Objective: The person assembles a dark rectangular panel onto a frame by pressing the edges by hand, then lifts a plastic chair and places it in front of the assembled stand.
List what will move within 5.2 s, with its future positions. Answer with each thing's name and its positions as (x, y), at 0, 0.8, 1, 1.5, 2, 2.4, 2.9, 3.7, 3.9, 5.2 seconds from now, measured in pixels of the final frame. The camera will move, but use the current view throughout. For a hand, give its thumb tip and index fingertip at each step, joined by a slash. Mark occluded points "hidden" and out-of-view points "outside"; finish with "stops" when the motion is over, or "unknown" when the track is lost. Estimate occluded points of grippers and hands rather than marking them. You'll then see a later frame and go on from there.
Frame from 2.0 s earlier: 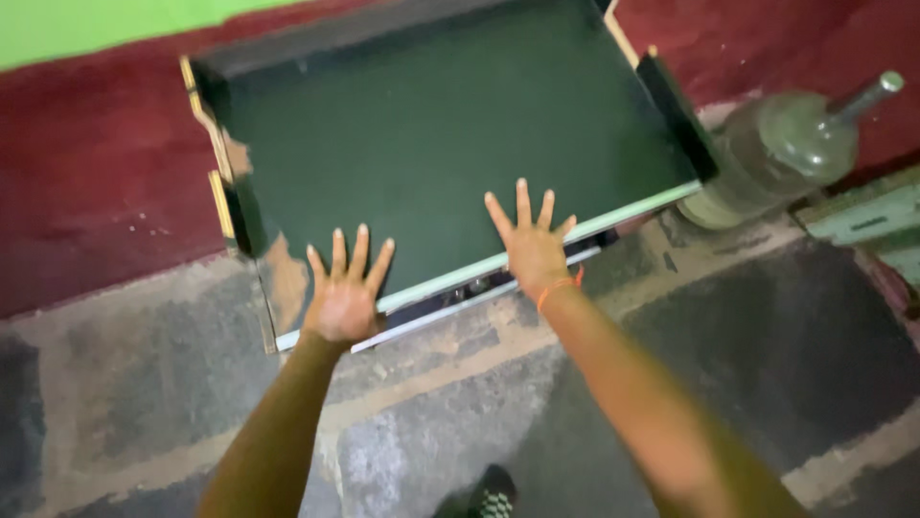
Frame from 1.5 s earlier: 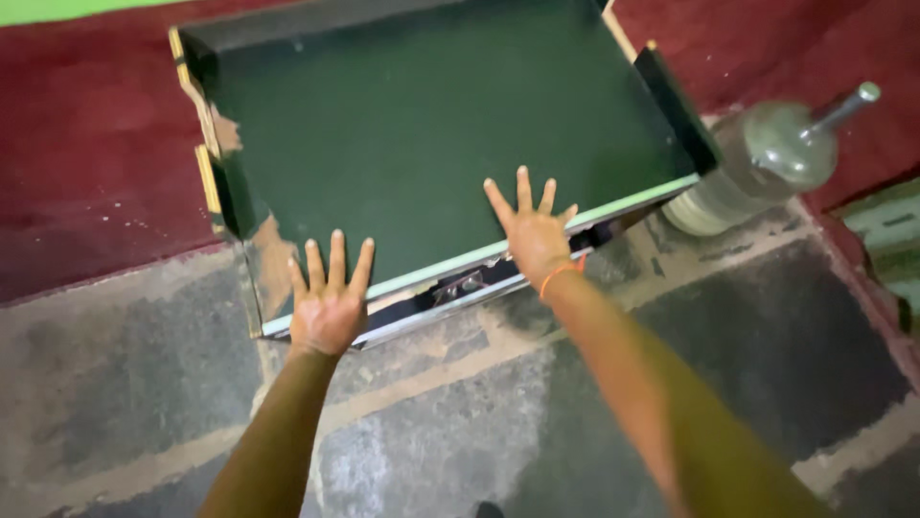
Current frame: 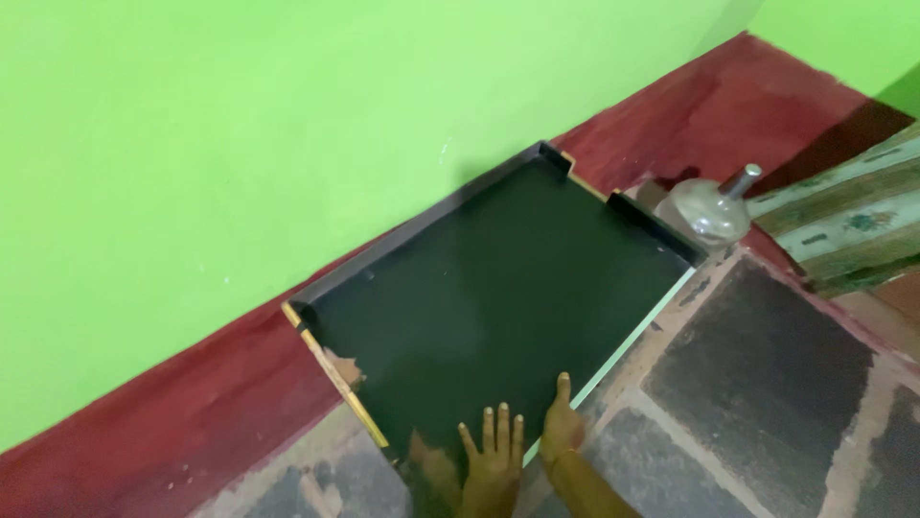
dark cabinet with rimmed top: (496, 317) (501, 323) (498, 330) (524, 324) (558, 366) (549, 385) (537, 371) (526, 297) (537, 290) (606, 267)
left hand: (516, 454)/(515, 421) (528, 488)/(525, 441) outside/(459, 482) (433, 477)/(435, 479) outside outside outside (448, 421)/(448, 409) (464, 413)/(459, 401) (730, 267)/(668, 258)
right hand: (565, 376)/(560, 410) (570, 393)/(564, 427) (567, 414)/(562, 449) (532, 483)/(518, 506) outside outside outside (652, 454)/(663, 456) (709, 388)/(715, 386) (726, 211)/(702, 210)

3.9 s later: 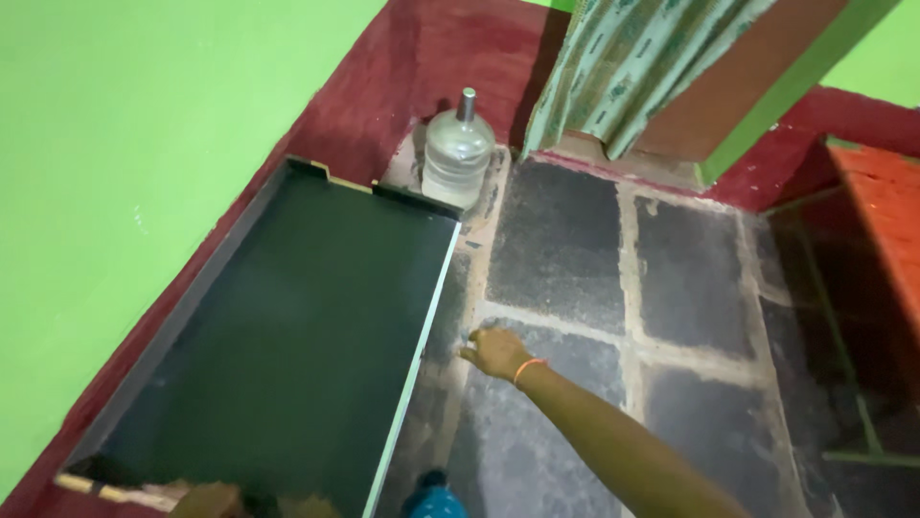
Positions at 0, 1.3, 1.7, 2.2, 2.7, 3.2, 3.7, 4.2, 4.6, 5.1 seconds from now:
dark cabinet with rimmed top: (295, 338) (317, 299) (312, 319) (337, 293) (329, 303) (305, 299) (303, 294) (294, 311) (271, 303) (271, 323)
left hand: (260, 511)/(254, 500) (450, 229)/(405, 242) (450, 210)/(409, 233) (436, 227)/(413, 227) (423, 234)/(405, 233) (423, 198)/(392, 206) (415, 316)/(371, 338) (287, 406)/(224, 437) (47, 483)/outside (21, 510)/outside
right hand: (459, 354)/(472, 344) (423, 182)/(401, 191) (413, 204)/(412, 208) (410, 196)/(407, 196) (402, 201)/(399, 200) (381, 201)/(381, 200) (368, 224)/(351, 228) (200, 303)/(147, 297) (169, 338)/(109, 321) (239, 396)/(143, 385)

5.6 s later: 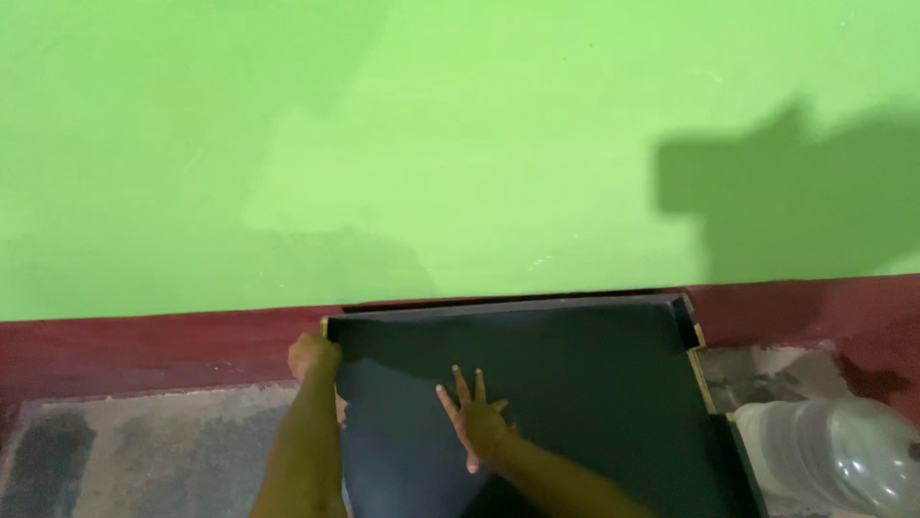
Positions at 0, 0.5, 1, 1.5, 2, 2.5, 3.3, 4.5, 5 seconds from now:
dark cabinet with rimmed top: (525, 432) (526, 430) (522, 412) (523, 421) (543, 441) (580, 448) (636, 474) (598, 482) outside
left hand: (329, 345)/(319, 347) (328, 351)/(320, 355) (340, 353)/(333, 353) (343, 347)/(334, 347) (342, 352)/(334, 358) (604, 344)/(621, 314) (646, 358)/(642, 358) (605, 503)/(576, 453) outside
right hand: (472, 476)/(440, 385) (411, 335)/(404, 316) (386, 323)/(387, 326) (390, 316)/(392, 318) (581, 364)/(596, 327) (706, 418)/(715, 405) (709, 502)/(704, 494) outside/(636, 455) (593, 515)/(613, 448)

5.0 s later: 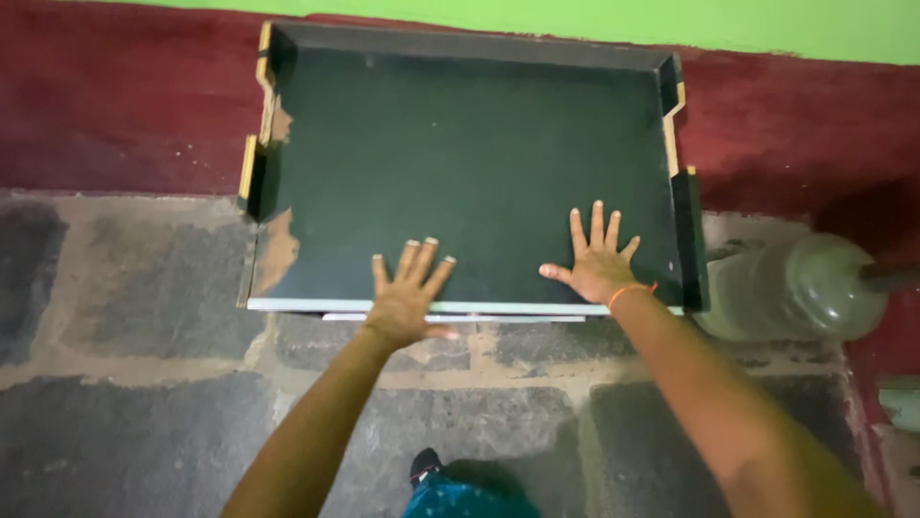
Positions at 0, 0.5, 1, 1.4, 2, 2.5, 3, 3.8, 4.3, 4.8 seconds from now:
dark cabinet with rimmed top: (471, 180) (476, 181) (473, 180) (462, 177) (407, 72) stops
left hand: (454, 331)/(444, 257) (400, 289)/(419, 230) (400, 287)/(414, 234) (382, 291)/(405, 243) (398, 370)/(391, 299) outside outside unknown
right hand: (541, 270)/(577, 212) (524, 294)/(535, 226) (522, 295)/(531, 228) (511, 309)/(524, 240) (511, 327)/(516, 254) (369, 468)/(329, 396) outside unknown

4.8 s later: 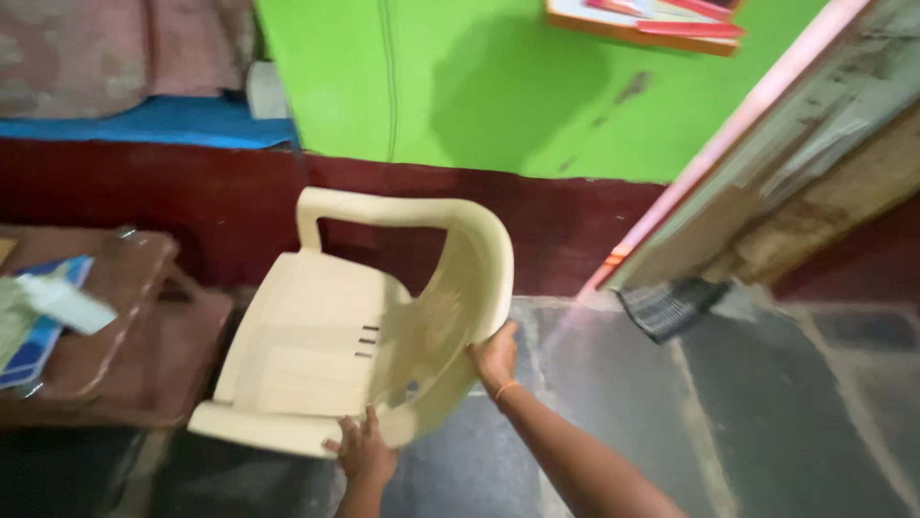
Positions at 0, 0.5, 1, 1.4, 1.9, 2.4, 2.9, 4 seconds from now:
cream plastic armchair: (352, 338) (497, 376) outside outside outside outside outside outside
left hand: (396, 447)/(366, 403) (458, 492)/(476, 453) outside outside outside outside outside outside
right hand: (470, 342)/(499, 329) (608, 459)/(639, 465) outside outside outside outside outside outside

